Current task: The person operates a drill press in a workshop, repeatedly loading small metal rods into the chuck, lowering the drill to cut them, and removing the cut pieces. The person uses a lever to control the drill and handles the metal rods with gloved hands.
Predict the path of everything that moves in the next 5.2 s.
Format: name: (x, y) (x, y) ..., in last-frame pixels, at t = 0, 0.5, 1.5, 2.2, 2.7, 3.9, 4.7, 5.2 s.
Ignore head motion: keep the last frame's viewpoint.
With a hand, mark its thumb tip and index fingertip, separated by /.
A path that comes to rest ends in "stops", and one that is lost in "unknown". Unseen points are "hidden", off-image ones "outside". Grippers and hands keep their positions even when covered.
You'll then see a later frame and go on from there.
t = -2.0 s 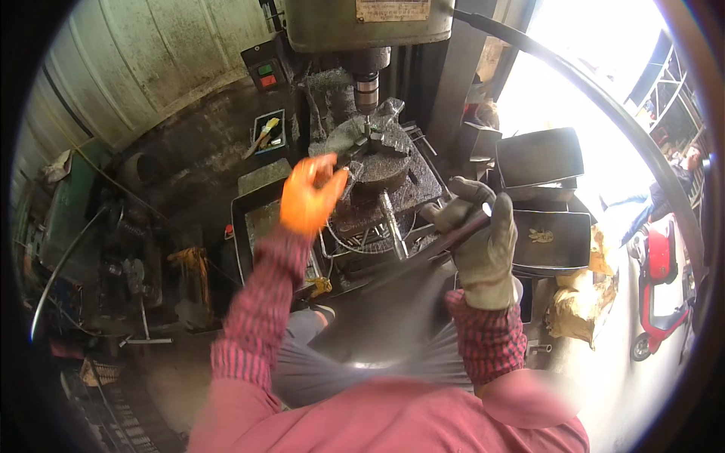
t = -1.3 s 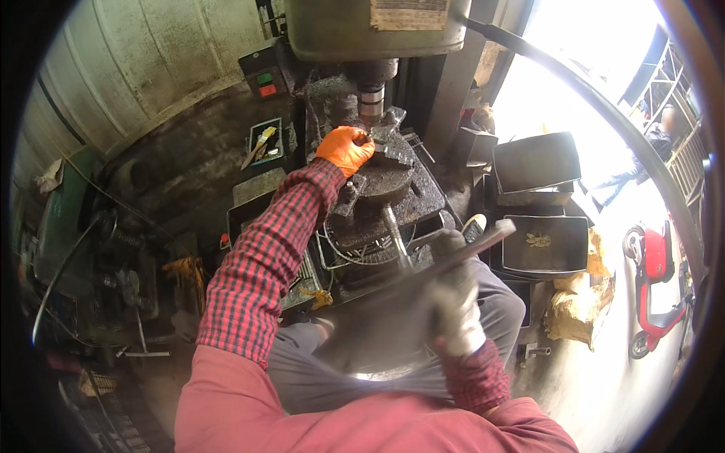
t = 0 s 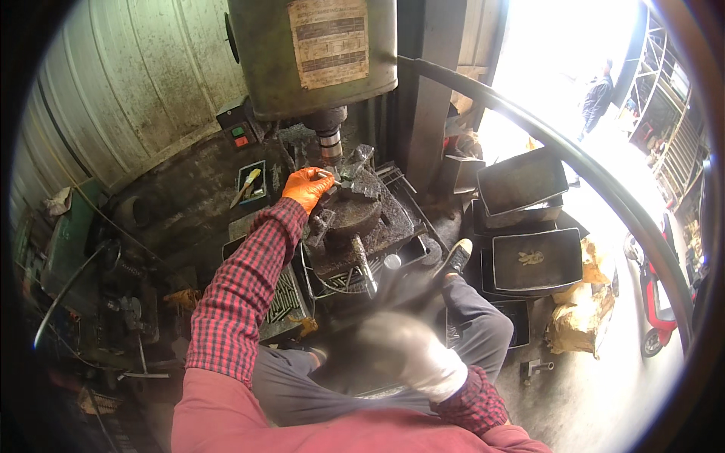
steel T-handle chuck wrench: (375, 301) (374, 299) (346, 297) (375, 303) stops
small wooden-handled brush: (246, 186) (246, 186) (246, 186) (246, 186) (243, 185) (306, 191) (248, 184) (249, 185)
left hand: (332, 177)/(331, 175) (349, 184)/(344, 181) (350, 182)/(345, 178) (235, 195)/(210, 185) (230, 191)/(228, 192) (268, 197)/(275, 198) (234, 193)/(234, 197) (219, 223)/(232, 230)
right hand: (371, 358)/(359, 335) (400, 292)/(398, 272) (376, 281)/(381, 234) (431, 264)/(445, 272) (433, 264)/(444, 270) (428, 265)/(441, 269) (430, 264)/(443, 271) (692, 304)/(694, 299)

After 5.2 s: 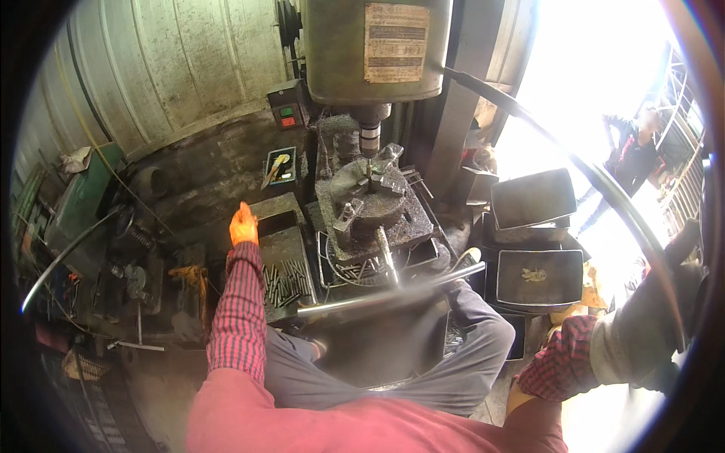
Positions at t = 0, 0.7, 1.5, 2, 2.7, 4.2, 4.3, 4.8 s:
long steel drill feed lever: (589, 168) (551, 183) (539, 183) (534, 184) (528, 189) (542, 186) (542, 186) (549, 164)
left hand: (241, 201)/(252, 211) (260, 256)/(263, 262) (261, 256)/(263, 262) (260, 258)/(262, 264) (259, 259)/(261, 265) (262, 256)/(262, 261) (262, 256)/(263, 261) (251, 256)/(252, 260)
right hand: (684, 310)/(685, 305) (639, 287)/(638, 303) (628, 303)/(620, 327) (618, 308)/(614, 333) (610, 314)/(599, 342) (623, 293)/(623, 313) (624, 291)/(625, 310) (648, 292)/(647, 318)

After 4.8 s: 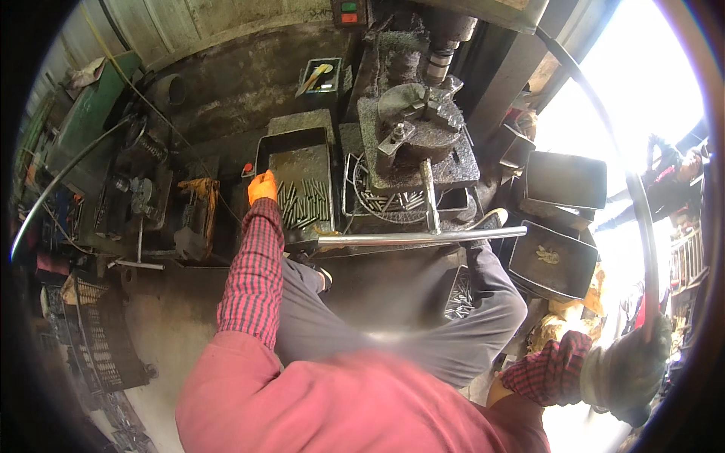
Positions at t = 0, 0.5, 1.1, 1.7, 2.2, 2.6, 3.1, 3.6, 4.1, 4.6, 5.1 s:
steel T-handle chuck wrench: (434, 238) (434, 238) (434, 238) (434, 238) (434, 238) (432, 238) (422, 229) (433, 191) (432, 238) (445, 236) (440, 231)
long steel drill feed lever: (621, 153) (631, 166) (639, 165) (646, 161) (647, 154) stops
small metal rod: hidden hidden hidden hidden hidden hidden hidden hidden (317, 115) (369, 101) (424, 91)
left hand: (269, 171)/(269, 176) (271, 169)/(271, 174) (272, 170)/(273, 174) (272, 168)/(272, 172) (342, 210)/(345, 184) (352, 254)/(360, 244) (326, 199)/(321, 193) (302, 211)/(297, 208) (319, 125)/(322, 125) (410, 92)/(411, 88) (413, 94)/(414, 91)
right hand: (666, 325)/(656, 350) (667, 331)/(664, 353) (681, 314)/(677, 338) unknown

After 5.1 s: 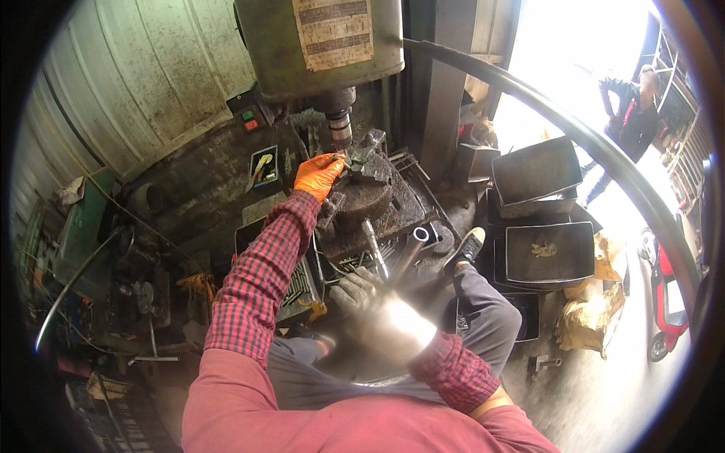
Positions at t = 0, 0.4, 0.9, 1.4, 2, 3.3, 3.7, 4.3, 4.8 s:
steel T-handle chuck wrench: (387, 281) (399, 268) (385, 290) stops
long steel drill feed lever: (583, 130) (583, 130) (583, 130) (583, 130) (583, 130) (583, 130) (583, 130) (583, 130) (566, 163)
small wooden-handled brush: (259, 171) (259, 171) (259, 171) (259, 171) (259, 171) (326, 161) (255, 168) stops
left hand: (342, 161)/(343, 157) (350, 164)/(348, 161) (353, 163)/(347, 161) (353, 164)/(350, 161) (255, 181)/(236, 172) (300, 175)/(299, 171) (245, 180)/(242, 178) (239, 223)/(219, 218) (260, 264)/(253, 266)
right hand: (356, 321)/(342, 288) (356, 306)/(343, 276) (355, 286)/(352, 277) (347, 300)/(343, 291) (416, 257)/(444, 259) (418, 254)/(443, 258) (416, 256)/(447, 256) (539, 233)/(511, 196) (685, 272)/(663, 300)

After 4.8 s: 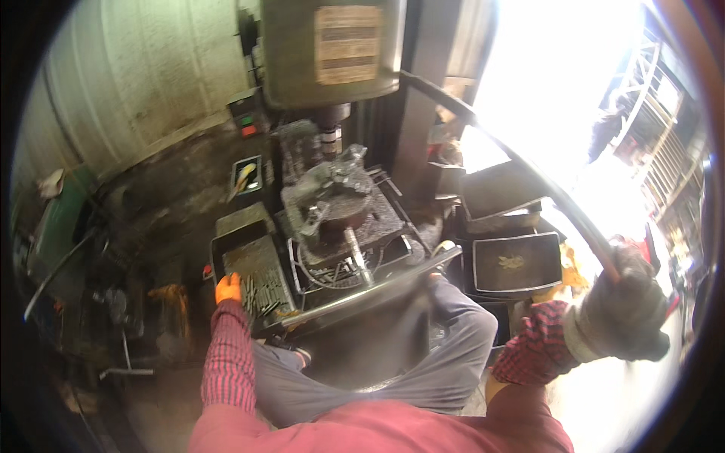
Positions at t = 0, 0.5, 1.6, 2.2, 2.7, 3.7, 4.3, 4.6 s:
long steel drill feed lever: (532, 172) (530, 192) (500, 177) (494, 180) (496, 179) (507, 177) (515, 173) (519, 171)
right hand: (644, 247)/(627, 271) (629, 276)/(620, 296) (603, 280)/(602, 296) (598, 301)/(594, 313) (590, 284)/(593, 303) (607, 266)/(603, 285) (612, 262)/(610, 281) (626, 258)/(610, 288)

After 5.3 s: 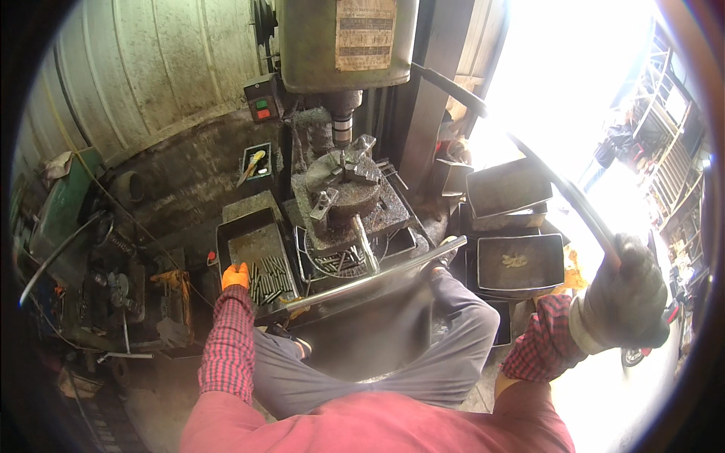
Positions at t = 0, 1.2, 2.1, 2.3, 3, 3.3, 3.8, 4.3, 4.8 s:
long steel drill feed lever: (538, 162) (625, 188) (536, 165) stops
left hand: (245, 264)/(237, 267) (219, 249)/(215, 239) (262, 334)/(258, 332) (256, 339)/(253, 338) (276, 324)/(275, 328) (284, 317)/(283, 321) (296, 305)/(295, 309) stops
right hand: (630, 244)/(621, 272) (680, 291)/(674, 242) (578, 353)/(581, 337) (567, 329)/(566, 316) (550, 342)/(543, 335) (550, 332)/(541, 326) (560, 332)/(553, 325) stops

